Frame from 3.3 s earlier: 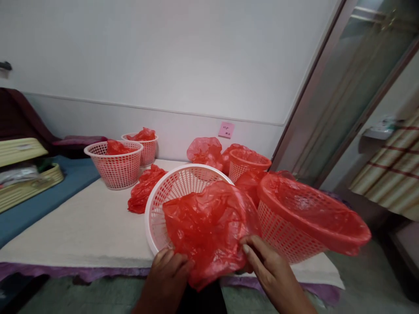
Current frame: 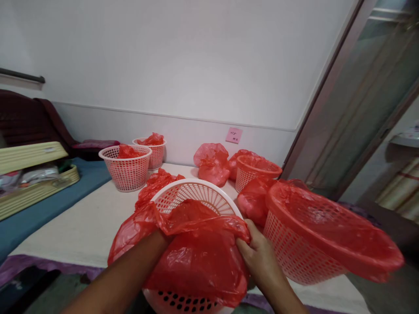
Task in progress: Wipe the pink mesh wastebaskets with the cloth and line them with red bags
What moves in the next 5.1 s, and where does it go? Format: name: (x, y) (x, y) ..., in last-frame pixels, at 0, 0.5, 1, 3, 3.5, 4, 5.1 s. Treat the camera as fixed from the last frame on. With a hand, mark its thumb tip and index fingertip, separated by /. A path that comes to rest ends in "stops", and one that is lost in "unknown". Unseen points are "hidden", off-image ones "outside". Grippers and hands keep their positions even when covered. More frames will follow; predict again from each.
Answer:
pink mesh wastebasket: (194, 249) (192, 246) (195, 242) (190, 244) (200, 235) (198, 236) (208, 216)
red plastic bag: (187, 251) (187, 259) (184, 254) (181, 245) (202, 231) (197, 231) (213, 206)
right hand: (239, 236)/(236, 233) (237, 237)/(236, 235) (242, 229)/(237, 225) (238, 225)/(237, 206) (241, 219)/(240, 211) (237, 221)/(236, 209) (243, 205)/(241, 207)

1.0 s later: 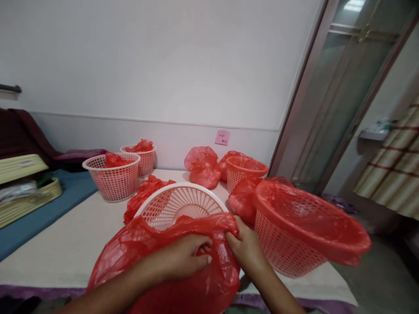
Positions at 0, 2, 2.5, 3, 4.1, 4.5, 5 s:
pink mesh wastebasket: (183, 249) (179, 251) (190, 241) (188, 242) (199, 220) stops
red plastic bag: (172, 262) (169, 253) (192, 236) (187, 237) (203, 210) (197, 209) (199, 206)
left hand: (213, 249)/(215, 246) (181, 186)/(171, 191) unknown
right hand: (229, 230)/(224, 227) (225, 226)/(224, 208) (228, 220)/(228, 212) (225, 222)/(225, 211) (231, 206)/(229, 208) (227, 206)/(226, 207) (228, 206)/(230, 208)

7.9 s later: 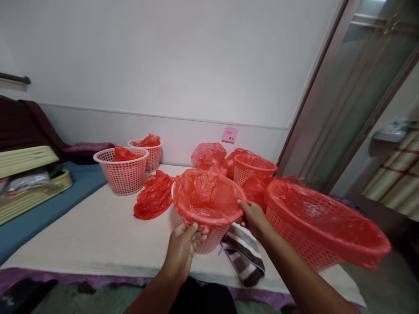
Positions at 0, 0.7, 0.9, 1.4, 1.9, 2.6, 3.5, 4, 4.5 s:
red plastic bag: (209, 198) (212, 207) (210, 211) (210, 209) (211, 207) (209, 206) (210, 205) stops
left hand: (200, 222)/(197, 222) (164, 205)/(163, 208) (167, 194)/(165, 202) (167, 200)/(165, 203) (171, 210)/(172, 206) (173, 206)/(170, 208) (174, 214)/(177, 214) (185, 226)/(182, 218) unknown
right hand: (235, 199)/(239, 205) (241, 209)/(245, 215) (241, 213)/(245, 219) (241, 212)/(244, 218) (241, 211)/(245, 217) (239, 208)/(243, 215) stops

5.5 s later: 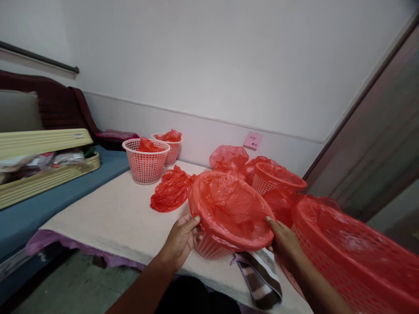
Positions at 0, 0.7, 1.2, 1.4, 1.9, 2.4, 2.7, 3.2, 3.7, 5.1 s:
red plastic bag: (231, 209) (229, 207) (229, 205) (229, 204) (228, 204) (227, 201) (226, 199) (226, 201) (227, 206) (226, 217)
left hand: (202, 216)/(201, 217) (192, 211)/(188, 215) (204, 204)/(203, 209) (202, 205)/(202, 208) (204, 209)/(202, 214) (203, 208)/(200, 212) (199, 209)/(198, 211) (206, 215)/(207, 218) (224, 226)/(222, 231) (175, 205)/(173, 212)
right hand: (264, 215)/(266, 227) (264, 213)/(264, 224) (263, 212)/(262, 221) (265, 211)/(262, 220) (268, 225)/(269, 226) (261, 231)/(262, 232) (259, 227)/(258, 232) (262, 227)/(263, 232) (259, 218)/(262, 214) (262, 226)/(263, 223)

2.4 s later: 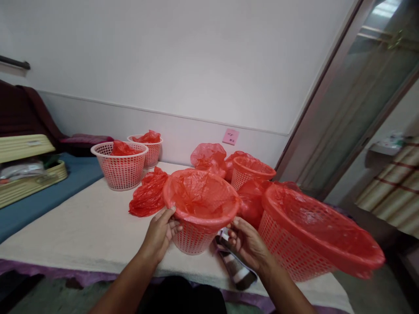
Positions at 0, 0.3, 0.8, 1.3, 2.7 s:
red plastic bag: (201, 197) (200, 195) (201, 197) (202, 202) (200, 212)
left hand: (177, 207)/(176, 211) (174, 208)/(174, 210) (181, 213)/(183, 216) (196, 221)/(197, 226) (147, 208)/(146, 215)
right hand: (232, 220)/(233, 221) (230, 217)/(230, 221) (234, 217)/(236, 221) (231, 209)/(235, 204) (234, 215)/(235, 213)

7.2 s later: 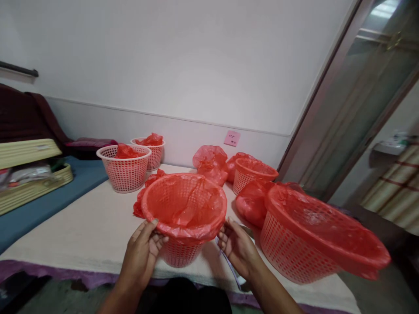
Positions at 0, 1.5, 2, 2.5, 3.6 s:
pink mesh wastebasket: (183, 218) (178, 225) (173, 225) (200, 225) (195, 232)
red plastic bag: (185, 206) (173, 220) (169, 221) (202, 222) (205, 226)
right hand: (226, 217)/(225, 223) (227, 208)/(222, 210) (222, 209)/(222, 214) (238, 213)/(243, 208) (235, 221)/(239, 216)

